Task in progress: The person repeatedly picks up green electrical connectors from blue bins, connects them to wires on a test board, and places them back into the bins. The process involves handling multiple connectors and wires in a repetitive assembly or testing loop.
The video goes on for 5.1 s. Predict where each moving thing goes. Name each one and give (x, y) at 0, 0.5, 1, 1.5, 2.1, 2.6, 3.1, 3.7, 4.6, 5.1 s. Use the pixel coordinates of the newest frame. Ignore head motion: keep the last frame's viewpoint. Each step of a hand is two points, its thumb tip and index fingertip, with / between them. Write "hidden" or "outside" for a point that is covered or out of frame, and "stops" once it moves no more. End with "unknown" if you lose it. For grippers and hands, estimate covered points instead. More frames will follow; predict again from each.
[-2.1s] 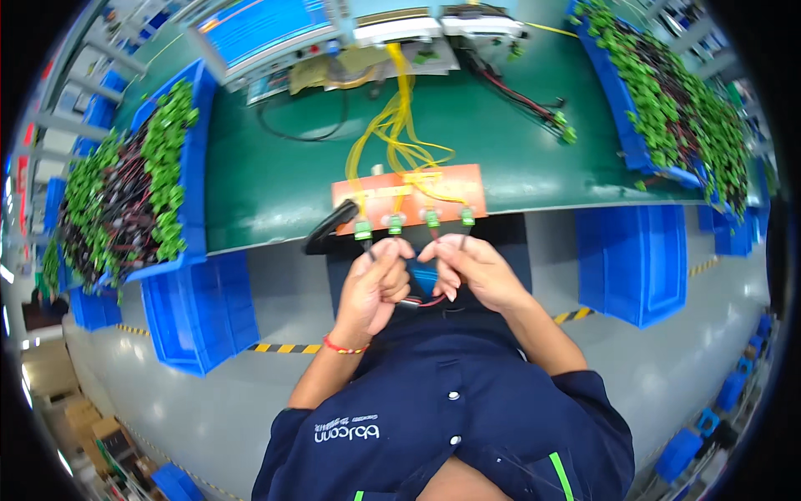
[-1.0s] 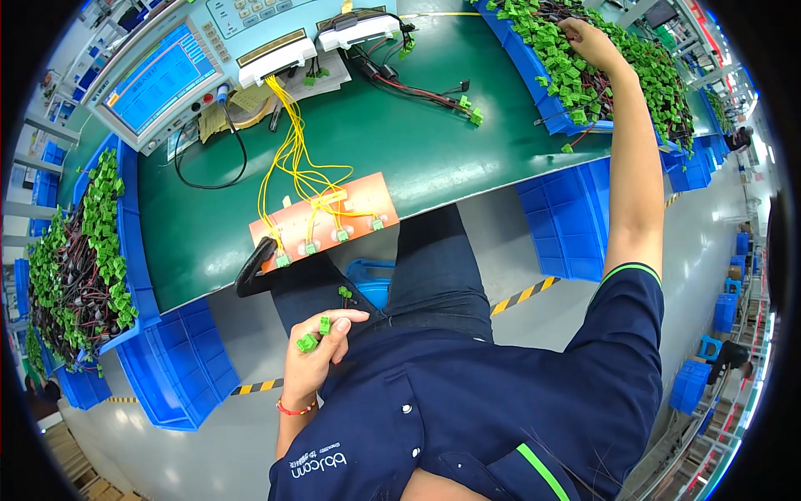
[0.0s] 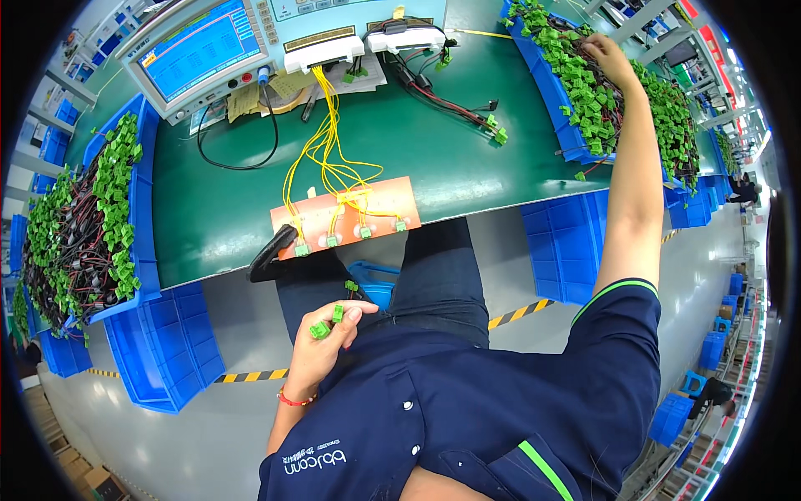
red and black wire harness with green connectors: (332, 319) (344, 313) (339, 309) (400, 282) (436, 249) (447, 261) (433, 261) (342, 308) (326, 306) (329, 314)
red and black wire harness with green connectors: (588, 50) (677, 59) (639, 63) (584, 105) (464, 196) (652, 253) (504, 258) (381, 281) (346, 289) (374, 323)
red and black wire harness with green connectors: hidden hidden hidden hidden (474, 202) (663, 253) (547, 234) (490, 226) (493, 286) (405, 321)
left hand: (357, 309)/(372, 310) (371, 304)/(385, 307) (364, 297)/(383, 301) (427, 264)/(446, 246) (460, 237)/(471, 223) (472, 250)/(486, 245) (453, 255)/(472, 244) (371, 296)/(389, 297) (344, 289)/(359, 291) (336, 302)/(367, 334)
right hand: (585, 44)/(584, 41) (692, 33)/(680, 23) (659, 9)/(651, 12) unknown

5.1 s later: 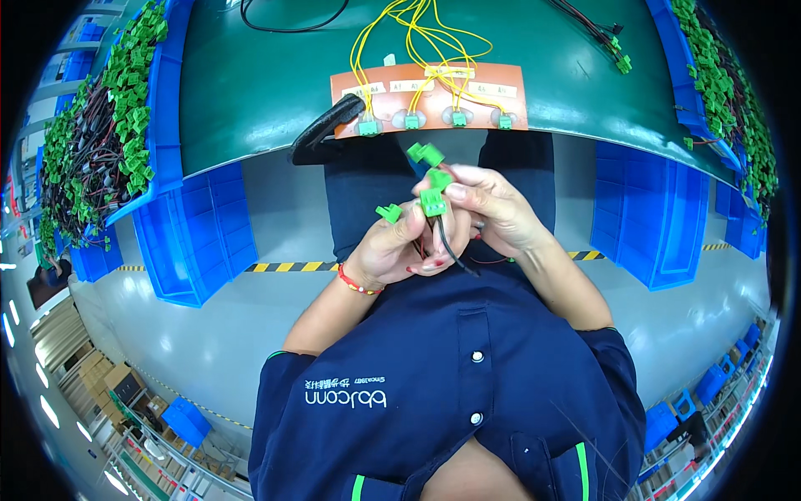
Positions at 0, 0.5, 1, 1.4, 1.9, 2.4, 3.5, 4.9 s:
red and black wire harness with green connectors: (393, 217) (344, 188) (342, 175) (331, 171) (397, 176) (399, 213) (400, 213) (385, 216)
red and black wire harness with green connectors: (448, 238) (409, 203) (409, 208) (411, 203) (415, 188) (420, 218) (418, 226) (414, 215)
red and black wire harness with green connectors: (486, 244) (464, 229) (436, 214) (431, 211) (506, 205) (518, 184) (512, 169) (473, 173)
left hand: (406, 203)/(437, 251) (360, 161)/(393, 168) (361, 152)/(392, 162) (361, 151)/(379, 143) (437, 187)/(438, 169) (444, 235)/(444, 226) (443, 236)/(449, 232) (418, 221)/(434, 209)
right hand: (454, 187)/(423, 189) (432, 160)/(436, 167) (419, 150)/(418, 160) (419, 144)/(417, 153) (503, 165)/(478, 184) (521, 158)/(494, 153) (514, 155)/(488, 156) (472, 147)/(461, 168)

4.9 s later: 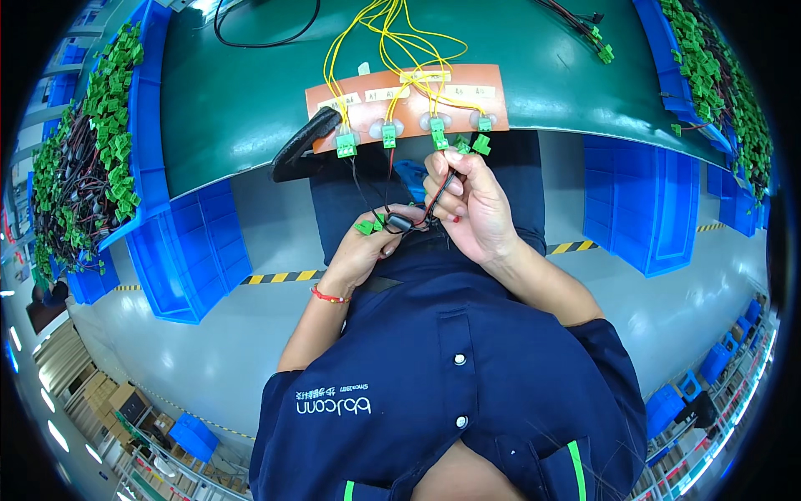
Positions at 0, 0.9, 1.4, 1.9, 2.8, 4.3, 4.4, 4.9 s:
red and black wire harness with green connectors: (372, 225) (411, 241) (412, 242) (407, 249) (372, 220) (356, 228) (376, 216) (320, 203)
red and black wire harness with green connectors: (400, 222) (408, 200) (404, 187) (409, 197) (409, 177) (378, 219) (393, 203) (328, 188)
red and black wire harness with green connectors: (456, 178) (480, 167) (475, 166) (487, 166) (484, 196) (481, 194) (458, 206) (396, 204)
left hand: (405, 228)/(420, 214) (438, 232)/(450, 219) (443, 232)/(456, 221) (447, 235)/(466, 231) (406, 205)/(427, 192) (415, 226)/(430, 213) (427, 214)/(441, 190) (346, 175)/(380, 173)
right hand: (453, 151)/(443, 174) (475, 156)/(458, 183) (466, 148)/(451, 175) (482, 149)/(494, 185) (516, 170)/(496, 192) (471, 210)/(476, 231) (444, 236)/(457, 252) (440, 205)/(427, 205)

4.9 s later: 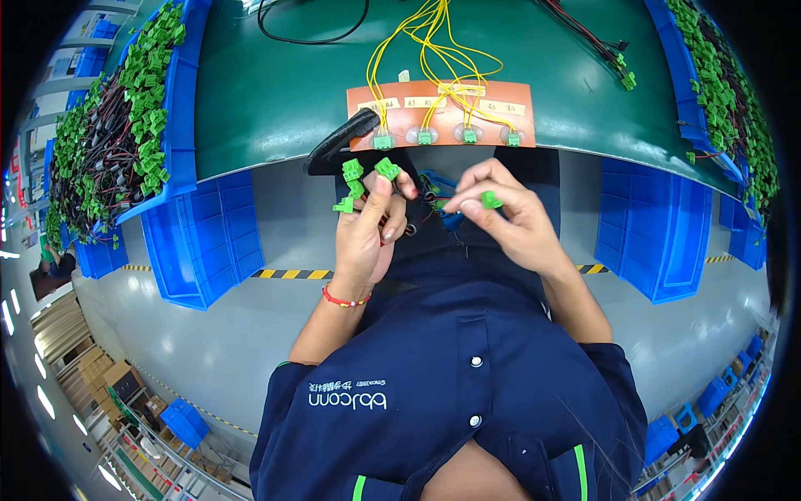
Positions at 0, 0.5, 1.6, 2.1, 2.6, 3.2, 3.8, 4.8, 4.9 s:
red and black wire harness with green connectors: (350, 199) (348, 193) (353, 218) (394, 213) (396, 232) (394, 230) (395, 229) (391, 236) (391, 240)
red and black wire harness with green connectors: (359, 185) (352, 176) (363, 198) (405, 195) (407, 217) (402, 212) (403, 213) (400, 223) (402, 226)
red and black wire harness with green connectors: (423, 207) (414, 204) (397, 216) (427, 200) (422, 223) (420, 218) (419, 224) (446, 213) (447, 216)
left hand: (378, 175)/(410, 176) (364, 165)/(400, 171) (387, 196)/(399, 188) (442, 208)/(445, 187) (444, 238)/(446, 225) (441, 228)/(438, 207) (444, 233)/(448, 215) (424, 223)/(434, 226) (425, 229)/(436, 233)
right hand: (465, 211)/(452, 210) (455, 196)/(442, 187) (423, 154)/(414, 193) (471, 185)/(452, 206) (517, 173)/(489, 162) (468, 162)/(444, 190) (481, 191)/(471, 218) (519, 167)/(504, 171) (519, 168)/(505, 172)

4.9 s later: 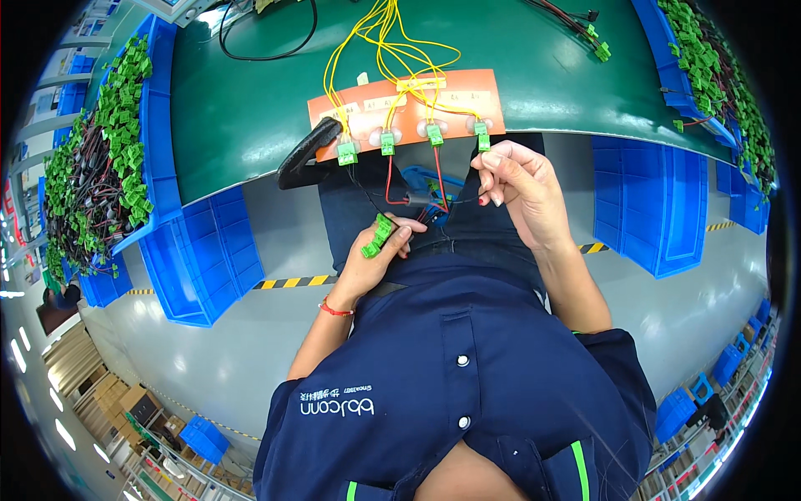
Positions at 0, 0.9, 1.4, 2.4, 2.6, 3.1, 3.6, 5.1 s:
red and black wire harness with green connectors: (376, 243) (382, 255) (373, 237) (347, 189) (347, 191) (279, 269) hidden hidden
red and black wire harness with green connectors: (384, 228) (391, 246) (380, 227) (348, 175) (349, 176) (286, 266) hidden hidden
red and black wire harness with green connectors: (425, 214) (416, 202) (415, 204) (418, 208) (420, 213) (317, 272) (38, 146) hidden
left hand: (408, 229)/(420, 231) (421, 261)/(437, 267) (409, 229)/(433, 232) (378, 161)/(413, 168) (380, 163)/(406, 178) (243, 249)/(283, 254) unknown
right hand: (492, 158)/(478, 164) (496, 154)/(474, 157) (508, 210)/(493, 209) (521, 178)/(508, 174) (457, 189)/(439, 168) (442, 266)/(424, 260) (436, 230)/(429, 225) unknown

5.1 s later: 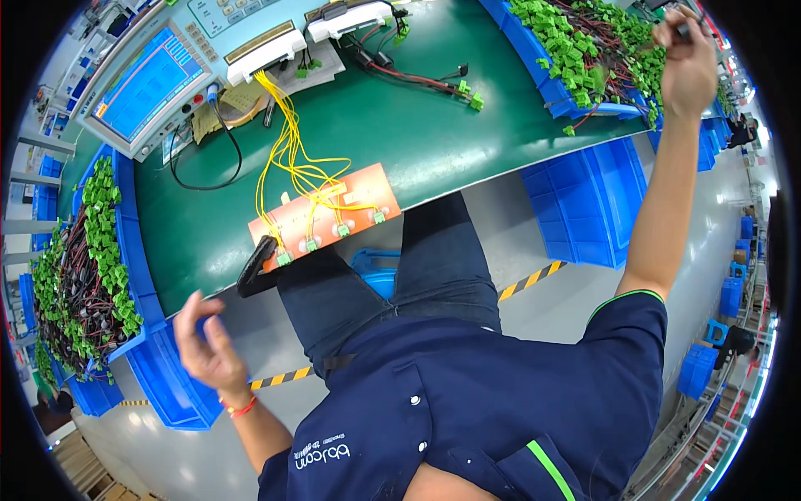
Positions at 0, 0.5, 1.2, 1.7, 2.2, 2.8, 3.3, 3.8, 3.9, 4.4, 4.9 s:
red and black wire harness with green connectors: (670, 38) (379, 275) (348, 297) (341, 311) (321, 287) (334, 300) (343, 303) (349, 308) (346, 311) (336, 313) (338, 311)
left hand: (211, 316)/(195, 292) (352, 283)/(367, 263) (313, 270)/(325, 270) (293, 279)/(316, 292) (290, 271)/(307, 268) (350, 302)/(337, 295) (362, 299)/(367, 293) (361, 307)/(370, 300) (358, 310)/(367, 302) (352, 315)/(358, 304) (360, 316)/(362, 303)

